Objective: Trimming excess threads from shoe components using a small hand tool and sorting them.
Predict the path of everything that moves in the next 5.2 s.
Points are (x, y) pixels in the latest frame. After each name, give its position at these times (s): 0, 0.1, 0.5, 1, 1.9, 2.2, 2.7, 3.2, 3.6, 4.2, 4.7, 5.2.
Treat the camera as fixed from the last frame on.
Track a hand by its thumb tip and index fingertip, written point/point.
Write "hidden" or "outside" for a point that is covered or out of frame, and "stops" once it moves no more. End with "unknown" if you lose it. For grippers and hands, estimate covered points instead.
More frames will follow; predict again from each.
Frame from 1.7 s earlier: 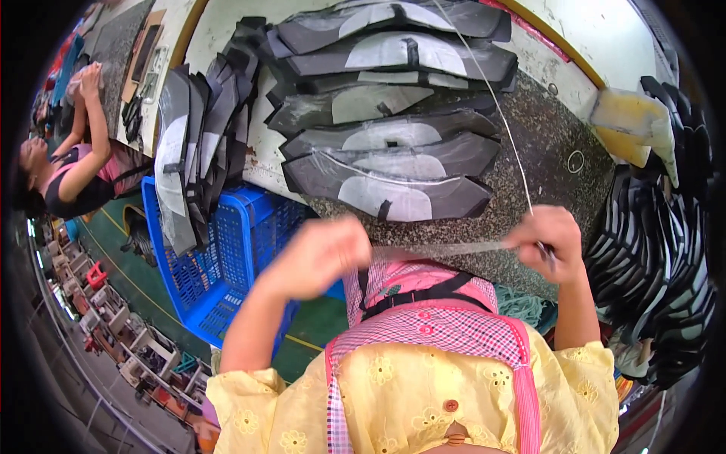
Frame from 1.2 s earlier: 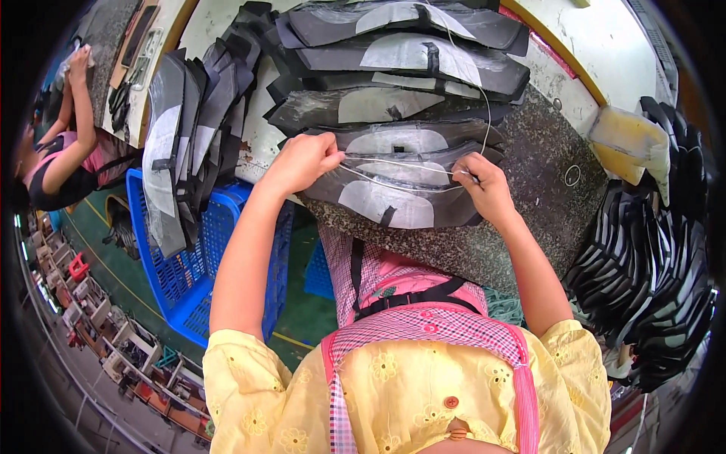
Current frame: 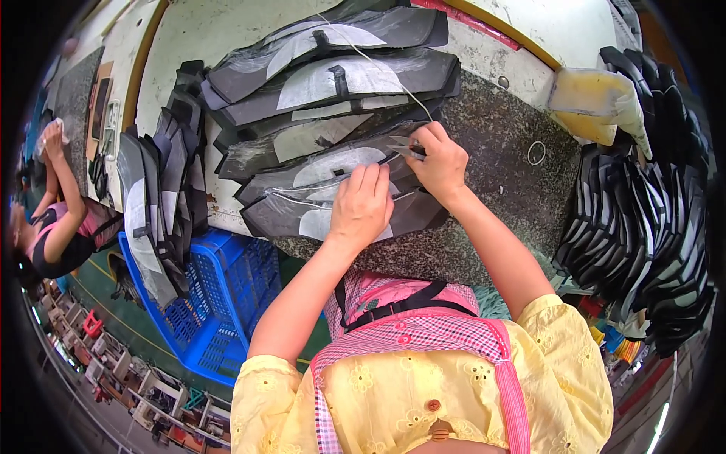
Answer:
small metal thread snips: (411, 151) (409, 151) (435, 181) (432, 162) (409, 156) (401, 154) (389, 159) (392, 149) (416, 135) (408, 133) (406, 129) (434, 151)
thin white cord: (415, 101) (418, 101) (440, 108) (435, 105) (450, 160) (375, 109) (381, 111) (385, 100) (386, 88) (398, 82) (404, 75) (423, 69)
left hand: (385, 194)/(387, 169) (384, 189)/(384, 168) (425, 140)/(418, 133) (414, 134)/(408, 130) (360, 246)/(357, 247) (277, 186)/(279, 186) (276, 176)/(270, 180) (266, 172)/(252, 187) (327, 189)/(315, 162) (374, 177)/(371, 146) (376, 179)/(372, 146) (375, 160)/(372, 132)
right hand: (412, 154)/(417, 147) (416, 151)/(420, 142) (432, 188)/(442, 169) (427, 171)/(438, 158) (481, 193)/(484, 195) (396, 156)/(402, 148) (386, 161)/(387, 153) (387, 151)/(386, 147) (412, 142)/(417, 132) (409, 134)/(415, 127) (403, 137)/(412, 127) (422, 148)/(431, 123)

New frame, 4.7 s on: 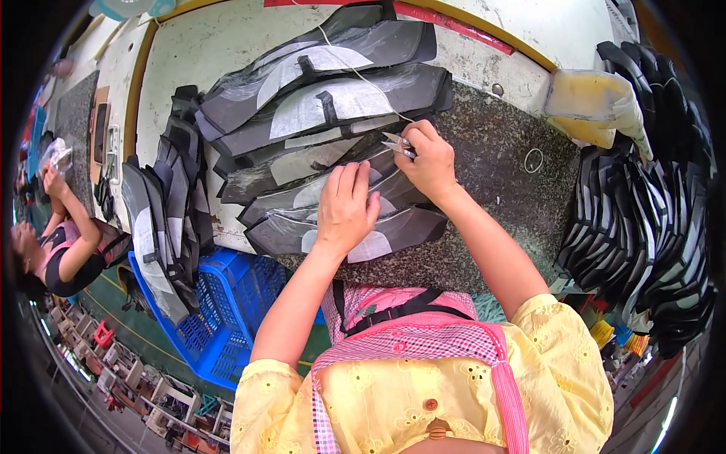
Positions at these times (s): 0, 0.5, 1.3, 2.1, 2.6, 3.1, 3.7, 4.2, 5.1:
small metal thread snips: (400, 145) (428, 168) (421, 162) (498, 158) (501, 166) (504, 173) stops
thin white cord: (388, 102) (402, 103) (402, 103) (402, 103) (369, 17) (463, 54) (412, 147) (454, 168) (399, 181)
small bunch of grey shoe panels: (340, 213) (341, 216) (354, 220) (182, 213) (167, 227) stops
large stack of grey shoe panels: (323, 108) (323, 108) (323, 108) (323, 108) (320, 107) (371, 167) (357, 210) (351, 210) (349, 214)
grey shoe panel with black backing: hidden hidden hidden hidden (322, 68) (384, 160) (351, 208) (352, 206) (358, 209)
left hand: (373, 196)/(367, 164) (371, 178)/(366, 151) (376, 182)/(374, 166) (152, 185)/(144, 188) (273, 63)/(256, 49) (337, 113)/(302, 113) (410, 203)/(395, 168) (395, 174)/(385, 171) (317, 226)/(319, 234)
right hand: (399, 152)/(407, 141) (416, 164)/(424, 139) (426, 166)/(432, 155) (485, 151)/(501, 133) (427, 73)/(426, 82) (485, 123)/(487, 133) (434, 167)/(434, 165) (452, 107)/(448, 112) (411, 217)/(412, 214)

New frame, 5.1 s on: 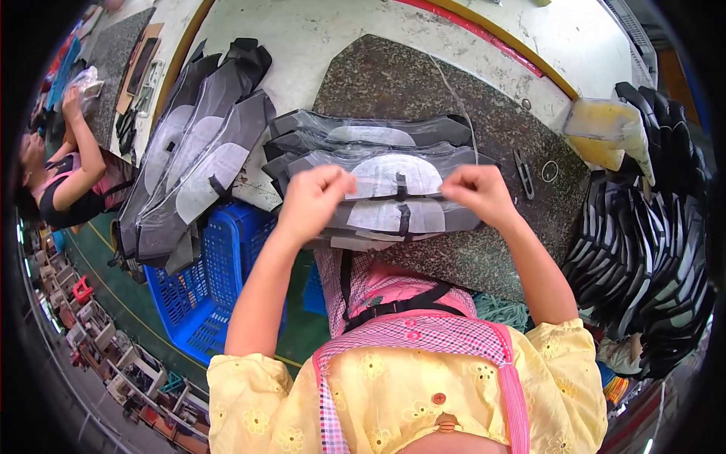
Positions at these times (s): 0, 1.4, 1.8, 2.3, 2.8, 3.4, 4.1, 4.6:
thin white cord: (467, 120) (474, 101) (467, 101) (462, 89) (457, 94) (461, 93) (466, 95) (516, 102)
left hand: (355, 182)/(353, 193) (377, 179)/(384, 158) (381, 179)/(389, 157) (346, 153)/(342, 159) (328, 162)/(313, 169) (366, 165)/(363, 152) (422, 183)/(423, 164) (471, 146)/(473, 141)
right hand: (444, 192)/(444, 191) (444, 160)/(448, 161) (437, 164)/(441, 166) (452, 146)/(458, 148) (445, 161)/(450, 162) (439, 157)/(443, 155) (444, 158)/(453, 156) (520, 186)/(541, 166)

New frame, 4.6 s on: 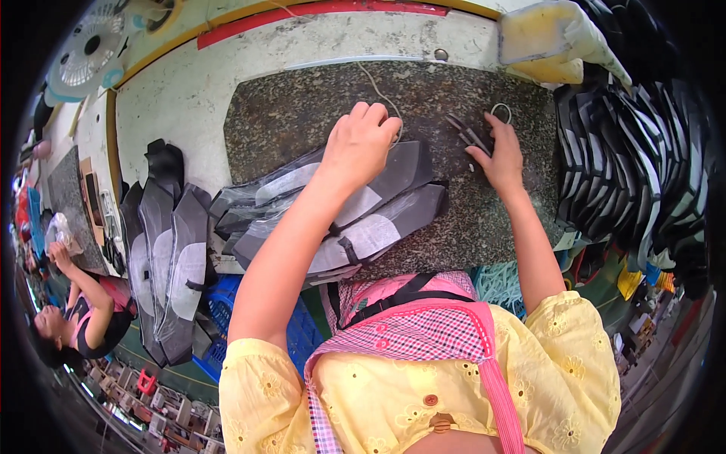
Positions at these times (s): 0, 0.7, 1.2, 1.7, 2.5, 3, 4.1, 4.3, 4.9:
small metal thread snips: (470, 136) (407, 159) (404, 152) (411, 167) (378, 185) hidden hidden (374, 65) (283, 191)
thin white cord: (382, 95) (379, 100) (383, 100) (353, 124) (428, 133) (421, 128) (419, 82) (401, 131) (365, 132)
large stack of grey shoe panels: (331, 216) (331, 216) (331, 216) (331, 216) (331, 216) (321, 232) (300, 170) (208, 273) (258, 204)
grey shoe panel with black backing: (340, 207) (340, 207) (340, 207) (340, 207) (308, 210) (157, 248) (138, 302) (129, 401) (119, 376)
left hand: (392, 139)/(391, 133) (391, 128)/(382, 127) (394, 128)/(384, 127) (409, 188)/(408, 198) (332, 155)/(334, 166) (121, 261)/(133, 265) (82, 345)/(88, 342) unknown
right hand: (475, 144)/(489, 114) (425, 175)/(411, 141) (405, 162)/(407, 149) (406, 186)/(385, 160) (366, 190)/(369, 184) (369, 181)/(371, 176) (338, 82)/(343, 83) (366, 85)/(371, 90) (298, 197)/(300, 187)

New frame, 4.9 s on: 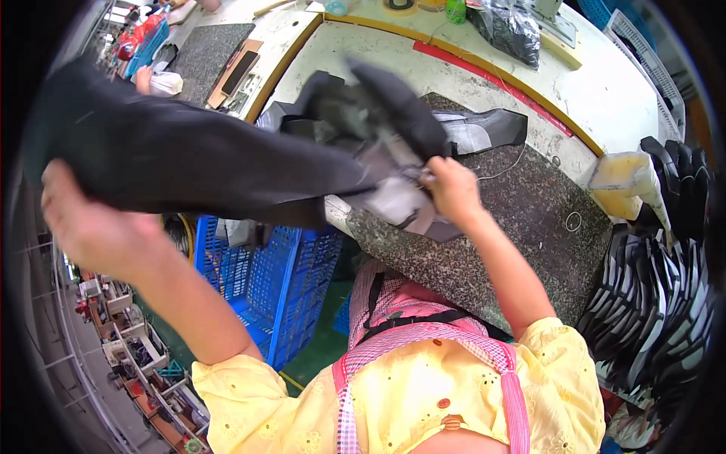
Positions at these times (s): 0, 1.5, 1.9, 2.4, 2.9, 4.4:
small metal thread snips: (424, 174) (472, 230) (469, 227) (536, 237) (499, 237) (462, 206)
thin white cord: (499, 174) (505, 212) (505, 208) (527, 205) (520, 215) (479, 168)
large stack of grey shoe panels: (397, 170) (449, 199) (450, 194) (456, 202) (459, 210) (436, 189)
grey shoe panel with black backing: (198, 153) (328, 158) (226, 131) (272, 159) stops
grey shoe panel with black backing: hidden hidden hidden (474, 232) (468, 247) (438, 215)
left hand: (54, 165)/(60, 155) (324, 213)/(302, 169) (211, 196)/(206, 176) (347, 187)/(347, 164) (432, 225)/(438, 209) (418, 186)/(411, 182)
right hand: (429, 186)/(436, 180) (460, 228)/(462, 225) (458, 227)/(460, 224) (527, 227)/(527, 233) (494, 236)/(498, 234) (453, 205)/(456, 204)

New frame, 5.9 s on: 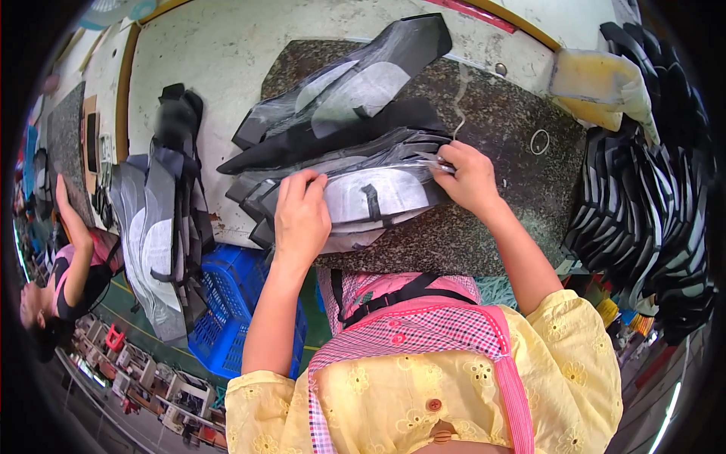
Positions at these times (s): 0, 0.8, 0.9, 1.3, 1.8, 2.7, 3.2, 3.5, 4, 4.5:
small metal thread snips: (444, 167) (451, 139) (493, 145) (463, 165) (459, 163) hidden hidden (432, 117) (438, 123) (442, 127)
thin white cord: (458, 123) (449, 104) (453, 114) (452, 117) (442, 105) (499, 142) (510, 98) (504, 103) (511, 102) (512, 116)
grey shoe panel with black backing: (369, 195) (369, 195) (369, 195) (369, 195) (369, 195) (369, 195) (369, 195) (369, 195) (340, 204) (274, 232)
left hand: (323, 196)/(329, 170) (401, 190)/(408, 170) (402, 185)/(404, 170) (436, 154)/(435, 144) (438, 142)/(435, 138) (428, 182)/(418, 157) (437, 152)/(434, 148) (435, 169)/(434, 167) (422, 178)/(411, 175) (232, 227)/(251, 222)
right hand: (437, 166)/(447, 163) (454, 148)/(464, 137) (482, 143)/(492, 129) (465, 174)/(475, 161) (458, 168)/(464, 156) (532, 206)/(531, 202) (477, 129)/(478, 130) (430, 136)/(434, 140) (435, 134)/(436, 140) (440, 129)/(449, 126)

